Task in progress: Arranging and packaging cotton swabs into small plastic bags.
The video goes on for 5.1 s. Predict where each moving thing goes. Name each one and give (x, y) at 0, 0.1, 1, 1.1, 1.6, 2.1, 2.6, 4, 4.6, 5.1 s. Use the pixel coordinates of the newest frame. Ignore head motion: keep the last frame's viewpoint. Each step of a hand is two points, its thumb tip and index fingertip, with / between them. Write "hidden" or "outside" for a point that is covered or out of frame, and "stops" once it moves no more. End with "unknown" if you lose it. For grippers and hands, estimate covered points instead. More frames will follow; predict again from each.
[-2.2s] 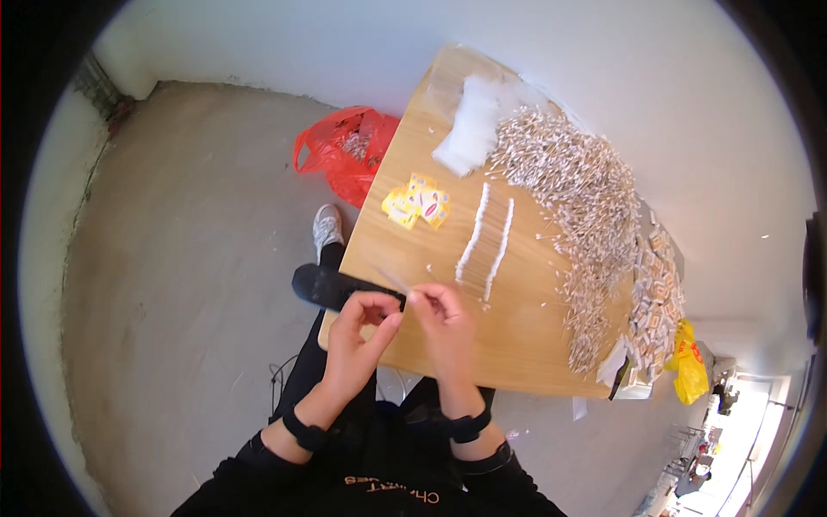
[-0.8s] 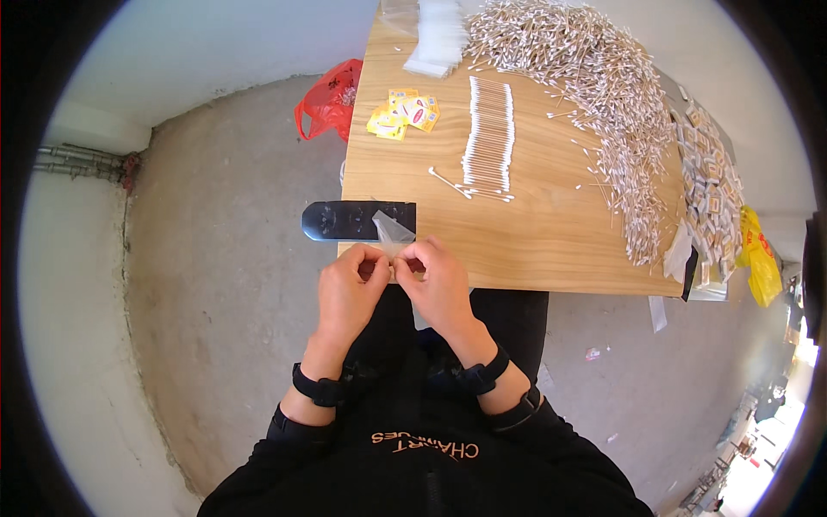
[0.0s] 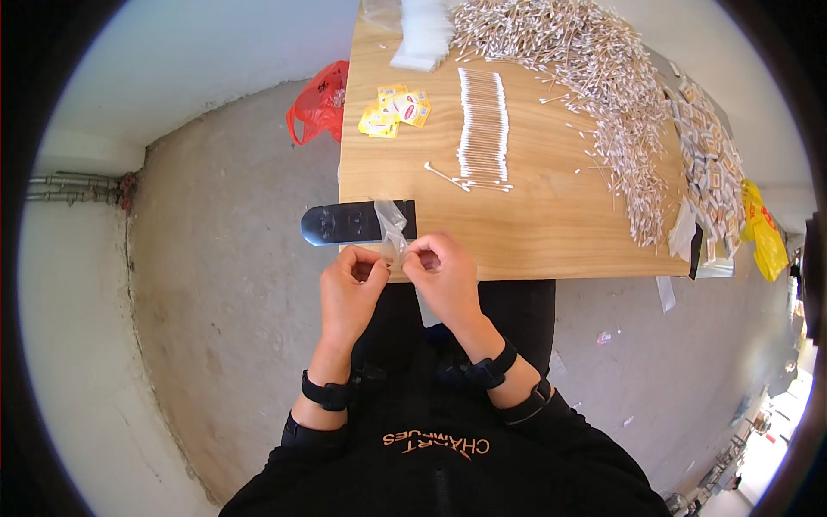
small clear plastic bag: (392, 230) (384, 232) (375, 280) (371, 278) (301, 262) (296, 226) (324, 224) stops
left hand: (383, 260)/(381, 263) (385, 261)/(382, 264) (389, 296)/(381, 242) (386, 297)/(377, 244) (326, 278)/(305, 241) (308, 248)/(301, 204) (351, 250)/(354, 200) (488, 217)/(448, 149) (493, 224)/(470, 150) (502, 224)/(474, 159)
right hand: (404, 258)/(410, 254) (403, 256)/(409, 251) (384, 263)/(385, 268) (381, 262)/(384, 268) (415, 235)/(413, 239) (439, 239)/(436, 240) (464, 205)/(470, 191) (538, 176)/(530, 158) (535, 158)/(513, 141) (503, 161)/(505, 160)

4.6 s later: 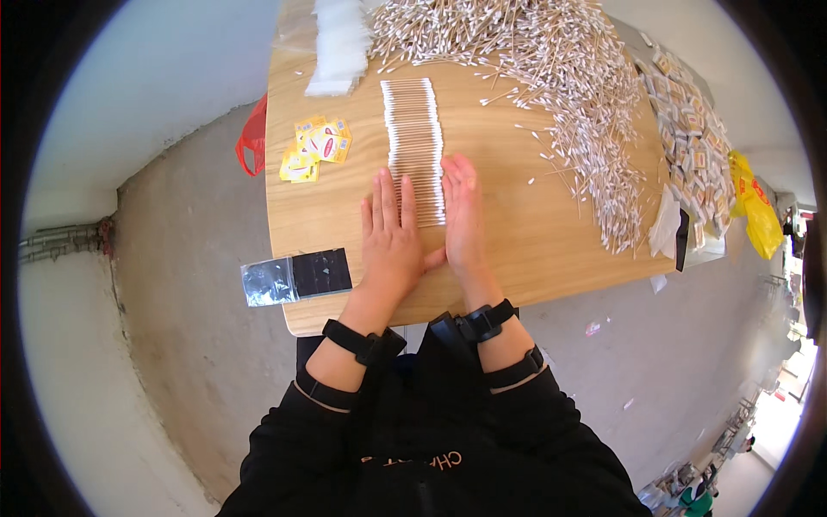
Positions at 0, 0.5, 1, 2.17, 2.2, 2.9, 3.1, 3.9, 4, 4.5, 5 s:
bunch of cotton swabs: (420, 207) (423, 210) (424, 216) (423, 220) (423, 220) (336, 268) (339, 266) (318, 272) (315, 273) (313, 274) (302, 277)
left hand: (441, 251)/(402, 178) (449, 252)/(408, 187) (450, 257)/(410, 189) (445, 276)/(405, 198) (445, 275)/(405, 197) (361, 296)/(321, 244) (373, 301)/(323, 245) (331, 297)/(292, 264) (308, 299)/(288, 279) (301, 274)/(293, 276) (296, 280)/(289, 283)
right hand: (474, 178)/(453, 156) (443, 183)/(446, 179) (463, 175)/(459, 171) (481, 195)/(461, 172) (483, 194)/(462, 171) (349, 250)/(345, 222) (364, 235)/(360, 211) (348, 235)/(335, 206) (349, 236)/(328, 210) (340, 237)/(325, 211) (328, 238)/(317, 212)

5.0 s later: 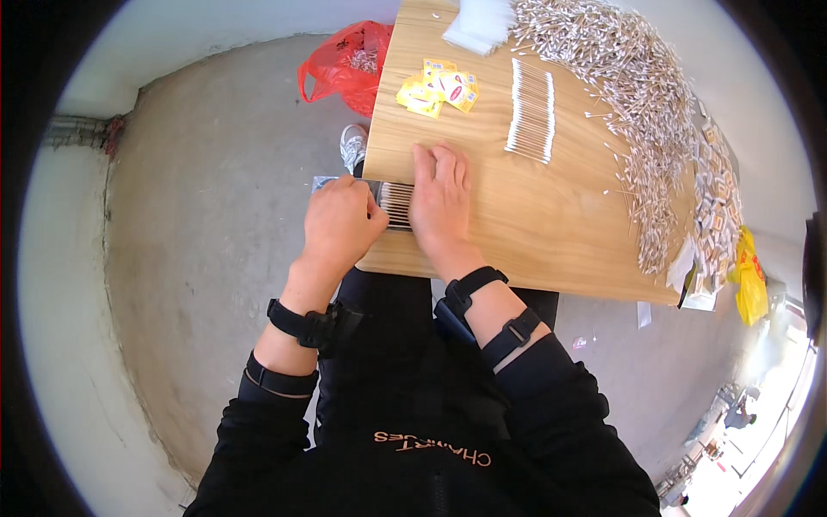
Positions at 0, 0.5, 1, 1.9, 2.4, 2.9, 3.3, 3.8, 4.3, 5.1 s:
small clear plastic bag: (346, 200) (357, 202) (351, 204) (340, 199) (295, 207) (295, 207) (295, 207) (333, 204) (336, 203) (356, 204)
bunch of cotton swabs: (398, 206) (376, 203) (362, 205) (354, 200) (329, 203) (329, 203) (329, 203) (350, 204) (350, 202) (363, 205)
yellow paper label: hidden hidden (446, 93) (462, 91) (443, 155) (429, 202) (412, 224) (408, 198) (397, 207) (374, 207)
left hand: (373, 210)/(363, 210) (335, 172)/(317, 174) (340, 179)/(347, 186) (316, 181)/(335, 192) (351, 181)/(343, 168) (432, 224)/(423, 228) (401, 244)/(392, 243) (336, 178)/(346, 184) stops
right hand: (422, 178)/(419, 148) (406, 173)/(402, 143) (428, 172)/(438, 147) (472, 109)/(487, 86) (447, 155)/(439, 155) (448, 207)/(433, 190) (422, 228)/(421, 208) (419, 197)/(424, 185) (407, 207)/(415, 194) (397, 193)/(422, 169)

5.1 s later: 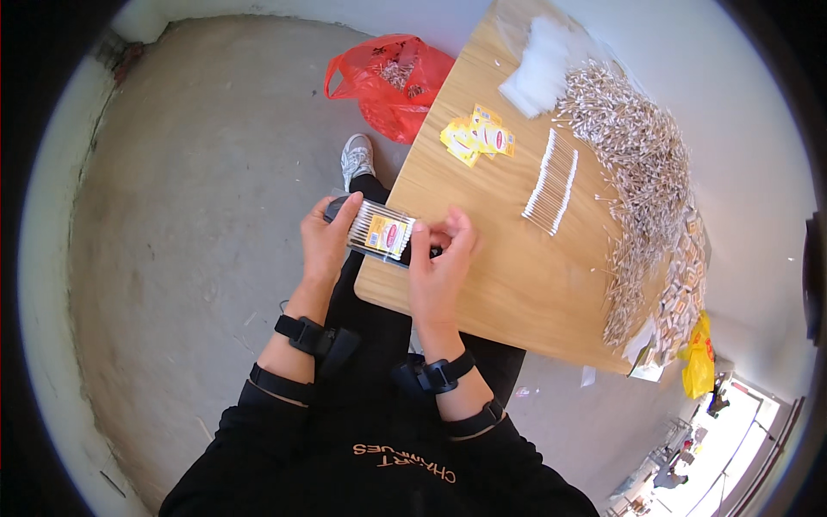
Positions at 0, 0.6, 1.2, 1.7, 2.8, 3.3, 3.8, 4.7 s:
bunch of cotton swabs: hidden (551, 213) (544, 214) (540, 229) (462, 257) (437, 253) (431, 249) (414, 240)
left hand: (357, 195)/(357, 205) (315, 184)/(272, 171) (532, 248)/(544, 196) (522, 257)/(534, 208) (438, 295)/(445, 226) (444, 301)/(433, 225) (424, 281)/(414, 218) (360, 191)/(361, 203)
right hand: (413, 228)/(442, 210) (522, 248)/(523, 231) (574, 284)/(577, 271) (576, 283)/(578, 268) (498, 254)/(485, 225) (463, 225)/(476, 196) (459, 219)/(468, 194) (442, 210)/(450, 183)

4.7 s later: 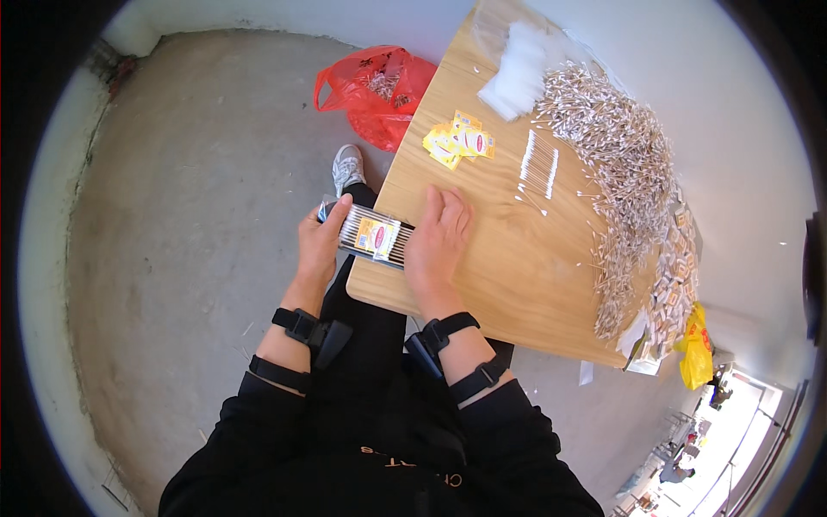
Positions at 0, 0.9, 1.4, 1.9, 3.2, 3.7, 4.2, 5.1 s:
bunch of cotton swabs: hidden hidden (528, 175) (527, 175) hidden (504, 260) (506, 271) (500, 274)
left hand: (347, 199)/(348, 210) (336, 197)/(337, 210) (381, 220)/(364, 179) (520, 222)/(534, 167) unknown
right hand: (426, 214)/(432, 187) (400, 226)/(412, 205) (532, 209)/(536, 201) (537, 200)/(540, 194) (524, 275)/(531, 268) (511, 278)/(515, 273) (534, 271)/(530, 264) (535, 193)/(543, 182)

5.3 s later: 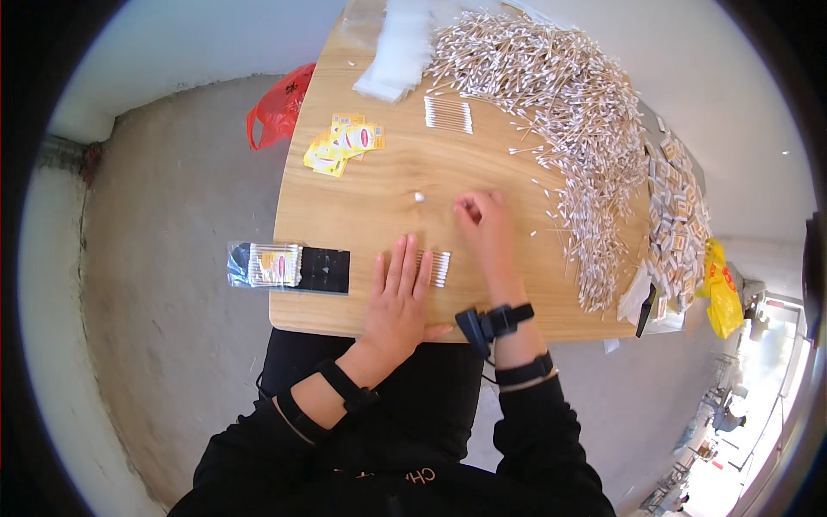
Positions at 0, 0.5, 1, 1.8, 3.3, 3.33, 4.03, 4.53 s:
bunch of cotton swabs: (434, 269) (435, 266) (435, 264) (423, 265) (333, 263) (331, 264) (317, 263) (324, 263)
single cotton swab: (438, 199) (443, 218) (470, 190) stops
right hand: (458, 210)/(461, 202) (457, 227)/(462, 221) (454, 246)/(458, 242) (469, 255)/(452, 224) (358, 230)/(357, 203) (356, 230)/(354, 203) (329, 233)/(329, 204) (341, 231)/(346, 208)

